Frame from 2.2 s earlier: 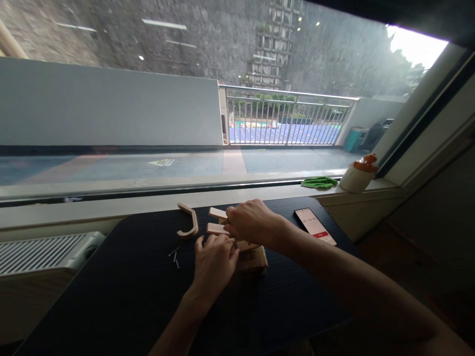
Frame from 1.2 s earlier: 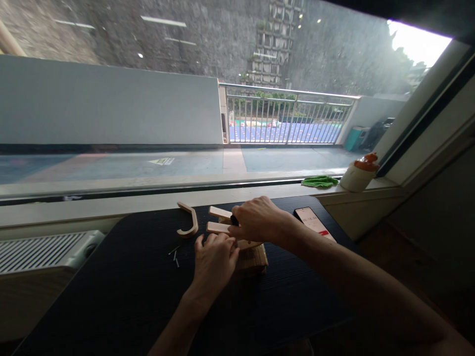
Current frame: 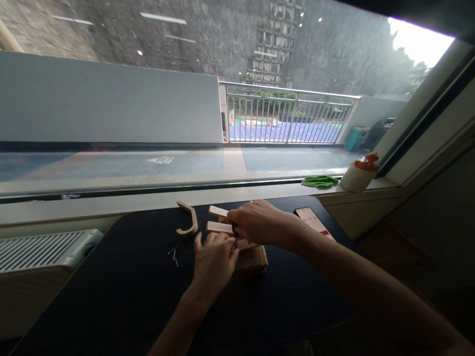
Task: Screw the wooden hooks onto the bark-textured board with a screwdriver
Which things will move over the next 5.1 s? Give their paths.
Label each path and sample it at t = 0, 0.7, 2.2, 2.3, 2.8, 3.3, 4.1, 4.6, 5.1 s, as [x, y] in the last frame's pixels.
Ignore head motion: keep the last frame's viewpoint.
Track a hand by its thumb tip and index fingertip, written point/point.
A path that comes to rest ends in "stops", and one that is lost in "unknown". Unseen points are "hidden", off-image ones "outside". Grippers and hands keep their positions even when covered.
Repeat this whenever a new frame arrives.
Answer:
right hand: [240, 228]/[234, 226] [228, 235]/[237, 223] [240, 232]/[238, 229] [236, 231]/[238, 227] [241, 230]/[242, 234] [234, 232]/[240, 230] [234, 232]/[238, 229] [246, 234]/[237, 235] [234, 231]/[239, 226]

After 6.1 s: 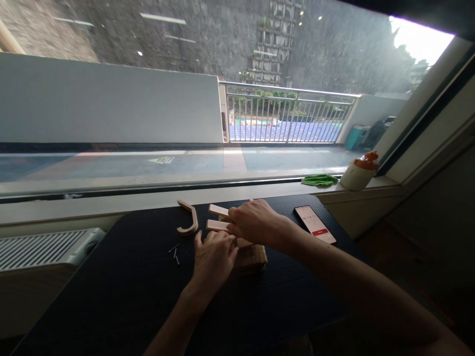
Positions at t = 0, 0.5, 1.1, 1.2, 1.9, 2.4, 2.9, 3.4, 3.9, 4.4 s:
small black-handled screwdriver: [236, 229] [236, 230] hidden hidden hidden hidden hidden hidden [247, 238] [251, 240]
right hand: [229, 228]/[236, 223] [240, 229]/[241, 230] [230, 232]/[227, 227] [231, 232]/[226, 227] [232, 232]/[229, 229] [225, 234]/[222, 226] [225, 234]/[222, 228] [223, 234]/[218, 229] [246, 240]/[247, 243] [250, 243]/[244, 241]

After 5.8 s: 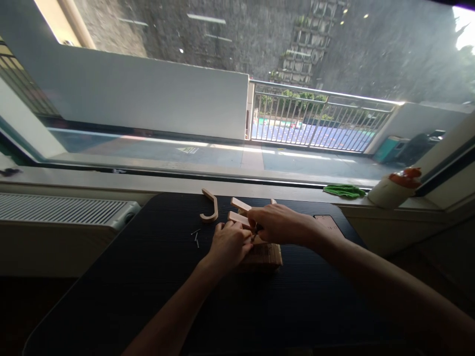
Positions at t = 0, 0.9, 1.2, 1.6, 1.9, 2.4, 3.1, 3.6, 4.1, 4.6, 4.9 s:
left hand: [252, 243]/[251, 241] [250, 234]/[254, 235] [251, 230]/[257, 231] [258, 234]/[261, 234] [257, 234]/[260, 236] [247, 240]/[253, 233] [247, 240]/[251, 239] stops
right hand: [259, 234]/[253, 230] [251, 233]/[251, 218] [259, 224]/[262, 226] [254, 223]/[259, 224] [263, 226]/[263, 227] [260, 231]/[255, 223] [262, 232]/[260, 228] [257, 227]/[263, 225] [260, 226]/[261, 225] [266, 232]/[256, 226] [264, 227]/[261, 226]

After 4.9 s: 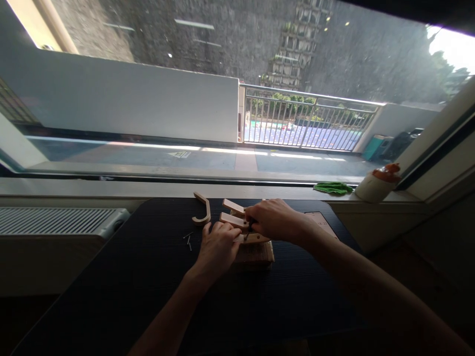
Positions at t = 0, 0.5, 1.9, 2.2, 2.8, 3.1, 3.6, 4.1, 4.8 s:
right hand: [253, 225]/[250, 224] [244, 223]/[254, 222] [250, 231]/[247, 223] [243, 226]/[250, 222] [253, 230]/[249, 226] [248, 227]/[250, 224] [256, 228]/[251, 224] [249, 228]/[249, 221] [243, 226]/[249, 221]

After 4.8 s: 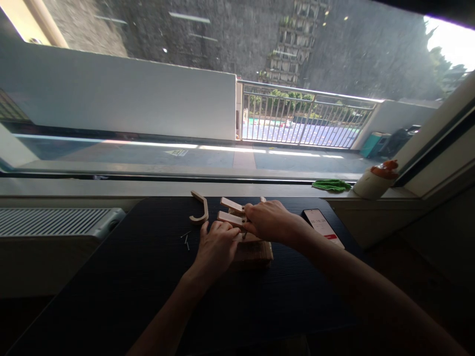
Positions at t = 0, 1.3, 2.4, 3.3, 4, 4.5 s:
right hand: [241, 225]/[247, 219] [250, 229]/[248, 223] [245, 226]/[248, 221] [244, 229]/[248, 221] [247, 229]/[248, 226] [251, 228]/[244, 219]

